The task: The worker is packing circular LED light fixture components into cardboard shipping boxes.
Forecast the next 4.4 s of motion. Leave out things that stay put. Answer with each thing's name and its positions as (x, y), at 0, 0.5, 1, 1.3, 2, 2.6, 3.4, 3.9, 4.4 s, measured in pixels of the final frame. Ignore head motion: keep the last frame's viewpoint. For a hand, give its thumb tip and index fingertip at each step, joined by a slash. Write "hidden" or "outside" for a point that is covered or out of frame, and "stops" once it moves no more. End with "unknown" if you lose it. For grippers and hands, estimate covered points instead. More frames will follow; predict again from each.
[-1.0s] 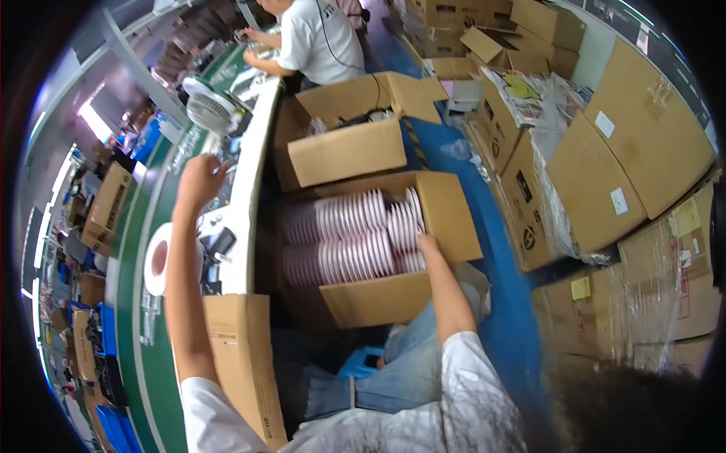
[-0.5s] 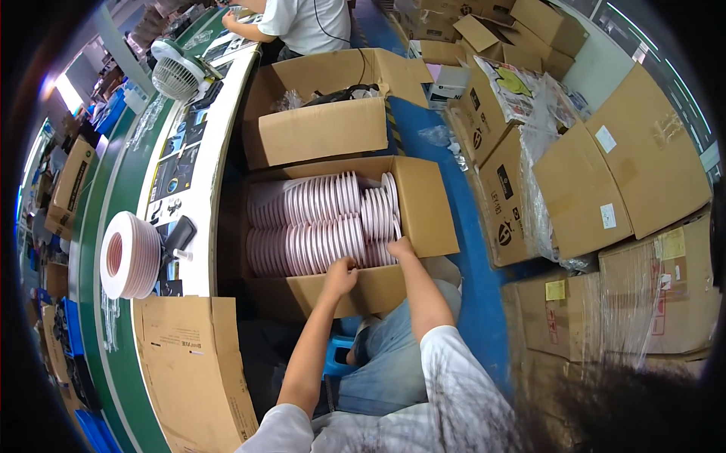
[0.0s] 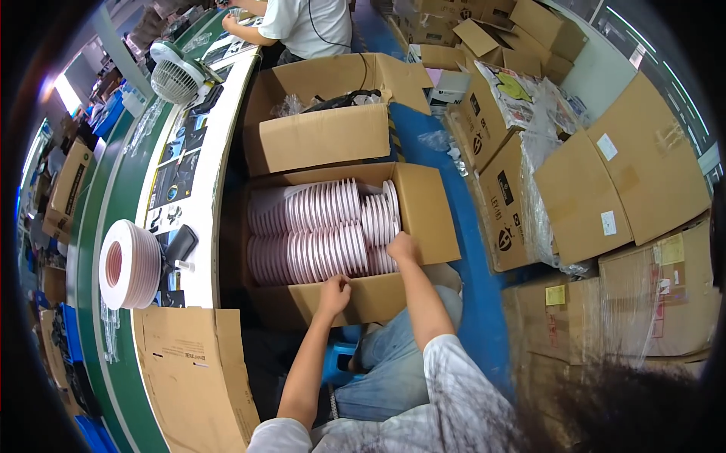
white plastic ring: (389, 211) (354, 245) (327, 262) (305, 262) (291, 254) (297, 260) (297, 255) (285, 253) (284, 263)
white plastic ring: (392, 207) (362, 237) (357, 241) (359, 238) (360, 232) (350, 216) (367, 189) (345, 220) (328, 221)
left hand: (348, 284)/(347, 280) (374, 271)/(365, 254) (304, 260)/(323, 256) (303, 257)/(307, 258) (300, 270)/(296, 269) (306, 274)/(300, 273) (302, 273)/(299, 267) (284, 274)/(280, 267) (282, 262)/(286, 260)
right hand: (394, 245)/(400, 242) (364, 230)/(369, 239) (355, 219)/(354, 229) (361, 215)/(359, 222) (370, 215)/(364, 212) (359, 214)/(354, 215) (359, 228)/(360, 216) (339, 269)/(334, 254) (342, 228)/(336, 224)

